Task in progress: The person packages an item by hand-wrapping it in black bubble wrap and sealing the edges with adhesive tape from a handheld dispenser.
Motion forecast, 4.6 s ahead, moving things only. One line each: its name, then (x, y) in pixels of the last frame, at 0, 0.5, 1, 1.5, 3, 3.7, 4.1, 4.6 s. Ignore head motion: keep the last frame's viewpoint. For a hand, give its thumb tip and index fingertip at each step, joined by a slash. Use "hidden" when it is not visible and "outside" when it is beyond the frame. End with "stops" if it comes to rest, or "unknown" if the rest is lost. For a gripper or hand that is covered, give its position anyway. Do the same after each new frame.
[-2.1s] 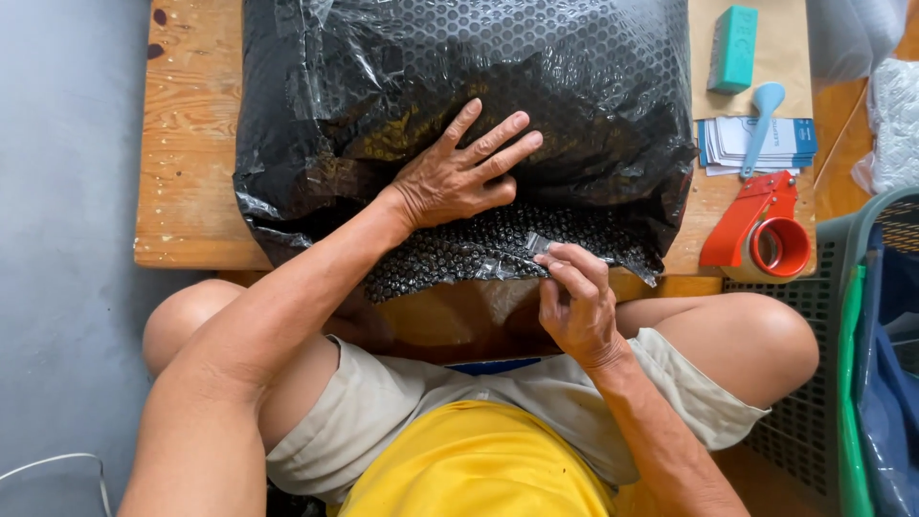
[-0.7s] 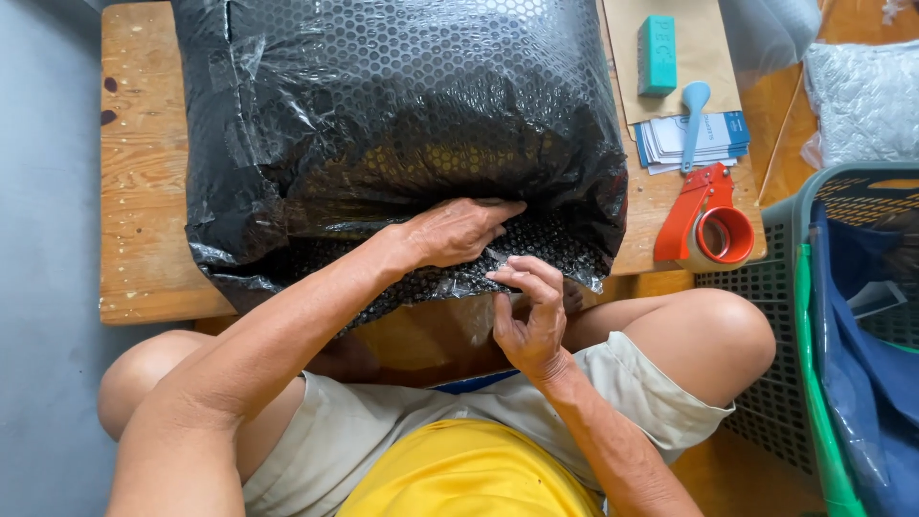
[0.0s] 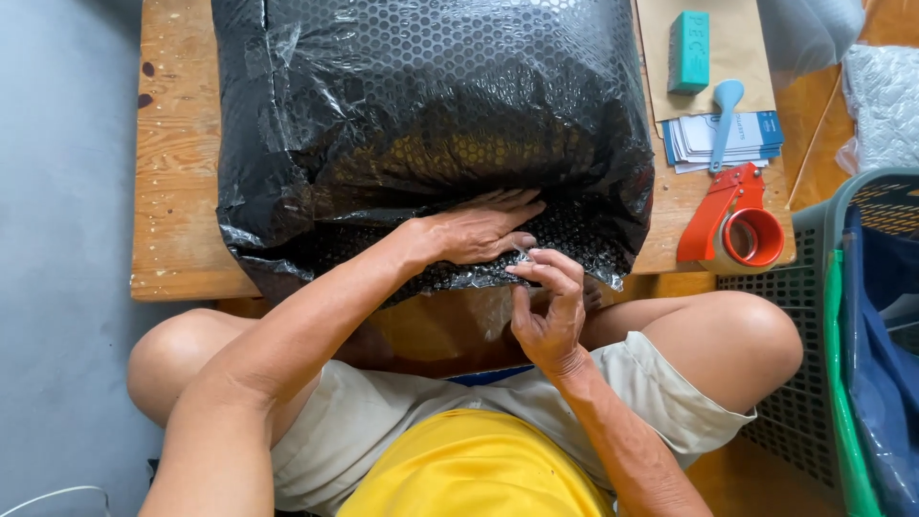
black bubble-wrapped package: (434, 126) (434, 136) (420, 133) (392, 86) (375, 75) (357, 78) (358, 71) (355, 64)
strip of clear tape: (521, 257) (519, 260) (522, 232) (503, 97) (466, 121) (434, 115) (429, 117) (435, 121)
left hand: (531, 239)/(540, 207) (491, 208)/(481, 218) (427, 248)/(419, 242) (381, 150)/(378, 143) (427, 125)/(415, 127) (421, 119)/(413, 131) (396, 121)/(419, 134) (432, 131)/(417, 125)
right hand: (519, 272)/(533, 263) (517, 275)/(531, 266) (517, 253)/(536, 242) (501, 141)/(518, 107) (476, 129)/(497, 116) (439, 123)/(439, 98) (439, 110)/(437, 92) (450, 115)/outside

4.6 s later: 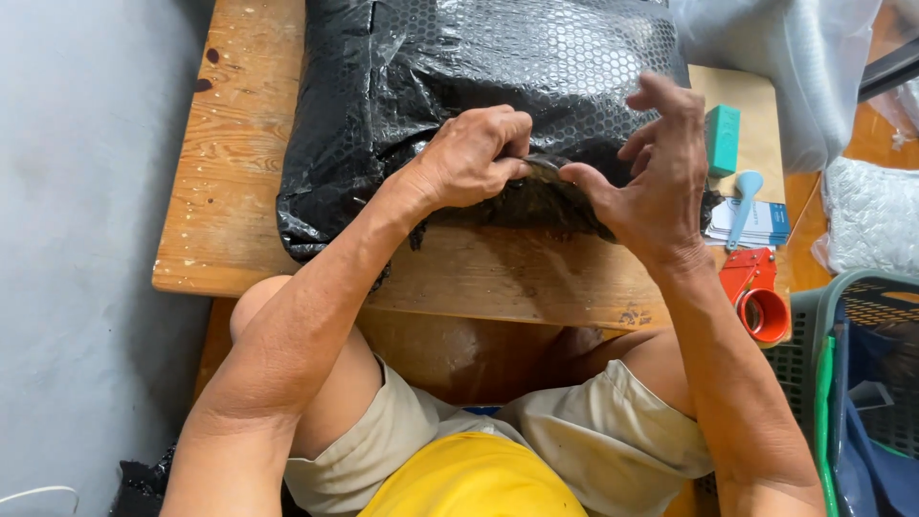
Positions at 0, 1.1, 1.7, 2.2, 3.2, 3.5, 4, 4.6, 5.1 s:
black bubble-wrapped package: (481, 98) (515, 99) (510, 102) stops
strip of clear tape: (547, 162) (538, 175) (536, 154) (530, 143) (530, 152) (525, 156) (527, 160) stops
left hand: (524, 169)/(514, 161) (521, 176)/(513, 174) (517, 163)/(508, 117) (515, 135)/(493, 103) (523, 125)/(494, 110) (518, 125)/(495, 107) (517, 150)/(497, 108) (531, 183)/(499, 108) (494, 152)/(490, 111)
right hand: (558, 160)/(648, 70) (552, 172)/(560, 177) (547, 163)/(564, 174) (547, 152)/(586, 138) (554, 132)/(582, 114) (531, 150)/(585, 111) (541, 176)/(582, 110) (534, 185)/(585, 113) (562, 171)/(580, 119)

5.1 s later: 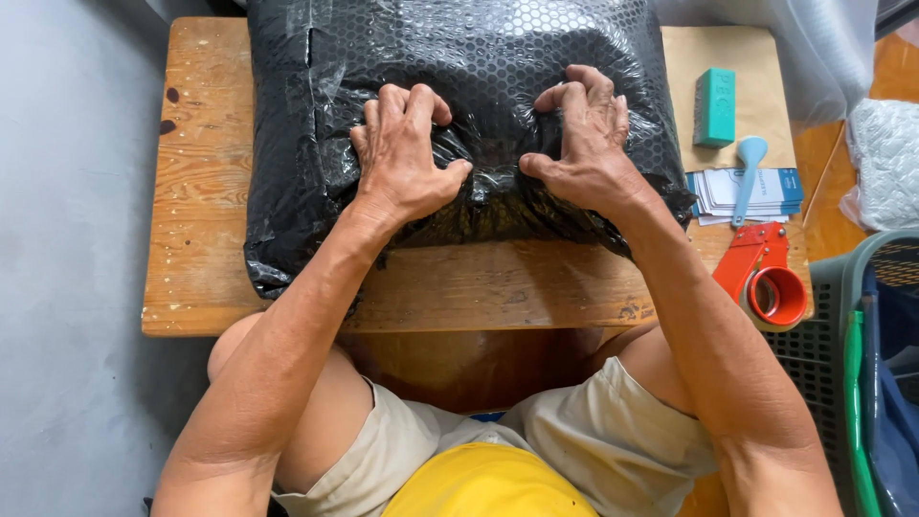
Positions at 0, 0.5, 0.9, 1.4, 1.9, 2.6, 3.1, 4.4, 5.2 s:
black bubble-wrapped package: (462, 112) (467, 116) (460, 126) (464, 121) (454, 115) (472, 119) (468, 121) (478, 126) (461, 130)
left hand: (454, 160)/(442, 119) (494, 152)/(448, 119) (552, 192)/(544, 184) (591, 205)/(580, 220) (595, 222)/(580, 235) (625, 229)/(612, 240) (612, 231)/(611, 234) (625, 251)/(662, 241) (623, 245)/(666, 229)
right hand: (530, 167)/(541, 110) (571, 144)/(584, 125) (674, 162)/(683, 139) (594, 199)/(596, 190) (565, 202)/(560, 193) (651, 170)/(602, 214) (665, 192)/(627, 245) (662, 260)/(674, 249) (635, 237)/(642, 229)

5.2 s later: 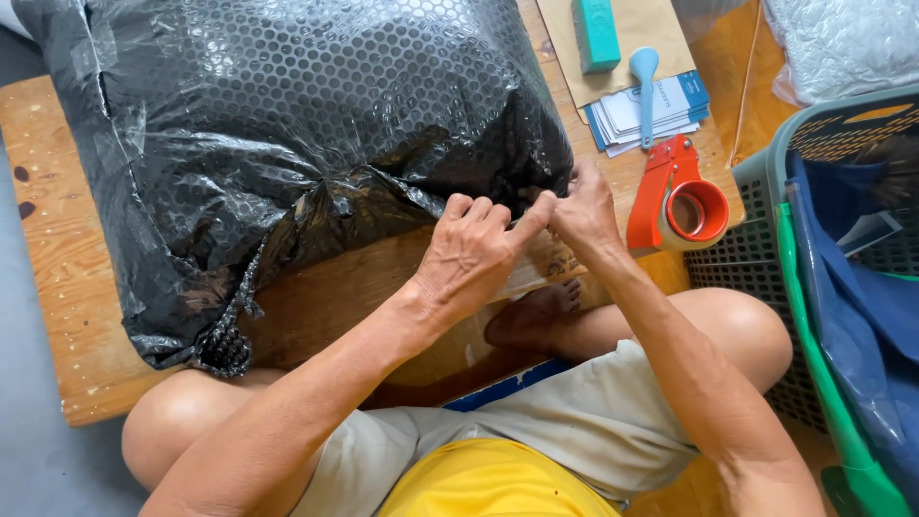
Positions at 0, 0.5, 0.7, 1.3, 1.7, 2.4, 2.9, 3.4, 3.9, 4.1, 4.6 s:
left hand: (516, 218)/(549, 192) (516, 200)/(510, 196) (513, 188)/(528, 173) (523, 181)/(518, 188) (530, 171)/(515, 184) (526, 174)/(494, 87) (523, 191)/(505, 102) (501, 176)/(510, 124) (507, 170)/(512, 124) (508, 171)/(512, 124) (493, 154)/(492, 118)
right hand: (547, 193)/(554, 181) (521, 220)/(533, 198) (528, 212)/(555, 213) (551, 178)/(572, 164) (535, 191)/(554, 184) (533, 196)/(568, 144) (520, 211)/(534, 165) (514, 173)/(534, 160) (523, 191)/(536, 182) (525, 187)/(541, 174) (508, 202)/(518, 196)

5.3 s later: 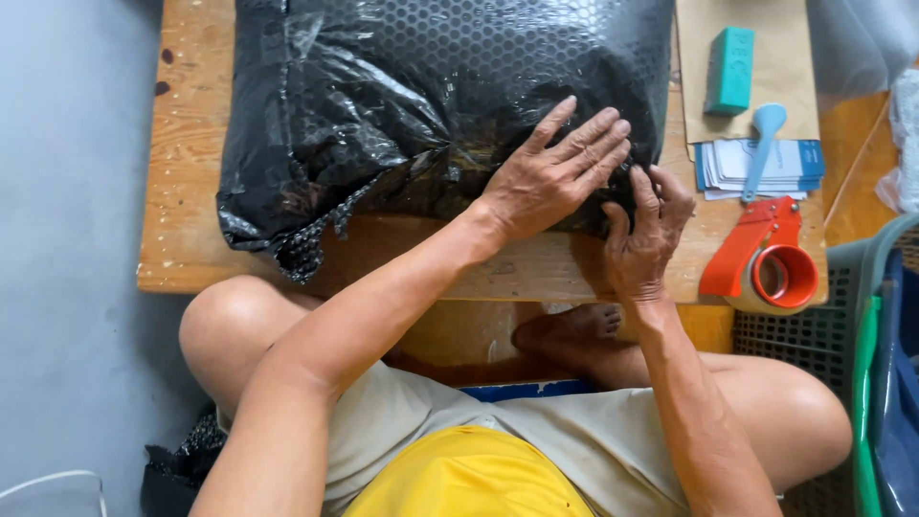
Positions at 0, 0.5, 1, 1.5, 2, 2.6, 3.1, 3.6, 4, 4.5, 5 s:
black bubble-wrapped package: (442, 103) (442, 106) (439, 99) (446, 72) (452, 66) (445, 69) (456, 76) (464, 85) (471, 85) (472, 87) (485, 155)
red tape dispenser: (761, 260) (761, 260) (761, 260) (761, 260) (761, 260) (761, 260) (761, 260) (761, 260) (761, 260) (758, 244) (746, 299)
left hand: (614, 166)/(631, 141) (600, 183)/(615, 152) (613, 189)/(599, 162) (615, 193)/(608, 166) (618, 190)/(611, 163) (608, 198)/(640, 159) (617, 202)/(648, 160) (616, 203)/(651, 165) (620, 201)/(652, 163) (619, 201)/(657, 163) (659, 281)/(674, 209)
right hand: (597, 207)/(632, 166) (608, 194)/(617, 172) (605, 196)/(634, 172) (600, 203)/(671, 123) (604, 227)/(640, 206) (610, 239)/(663, 207) (624, 243)/(659, 226) (629, 245)/(652, 240) (620, 255)/(666, 243) (742, 226)/(794, 253) (776, 304)/(759, 321)

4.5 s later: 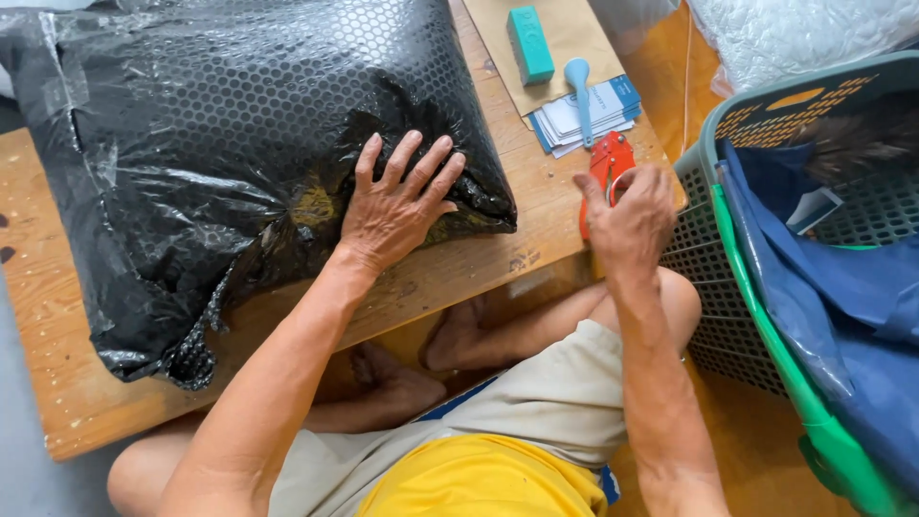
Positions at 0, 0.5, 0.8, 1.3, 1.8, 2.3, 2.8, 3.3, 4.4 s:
black bubble-wrapped package: (258, 161) (262, 230) stops
red tape dispenser: (609, 180) (624, 230) (554, 344) (495, 383) (479, 393) (475, 401) (476, 391) (482, 391) (513, 380)
left hand: (459, 197)/(466, 155) (500, 260)/(474, 197) (432, 292)/(471, 263) (459, 340)/(444, 307) (440, 337)/(423, 314) (423, 320)/(405, 303) (442, 337)/(422, 304) (460, 354)/(447, 322) (515, 380)/(524, 358)
right hand: (569, 176)/(623, 181) (627, 230)/(627, 248) (566, 352)/(546, 355) (498, 395)/(483, 390) (461, 412)/(468, 404) (459, 421)/(467, 416) (458, 403)/(469, 406) (457, 400)/(472, 407) (502, 380)/(505, 387)

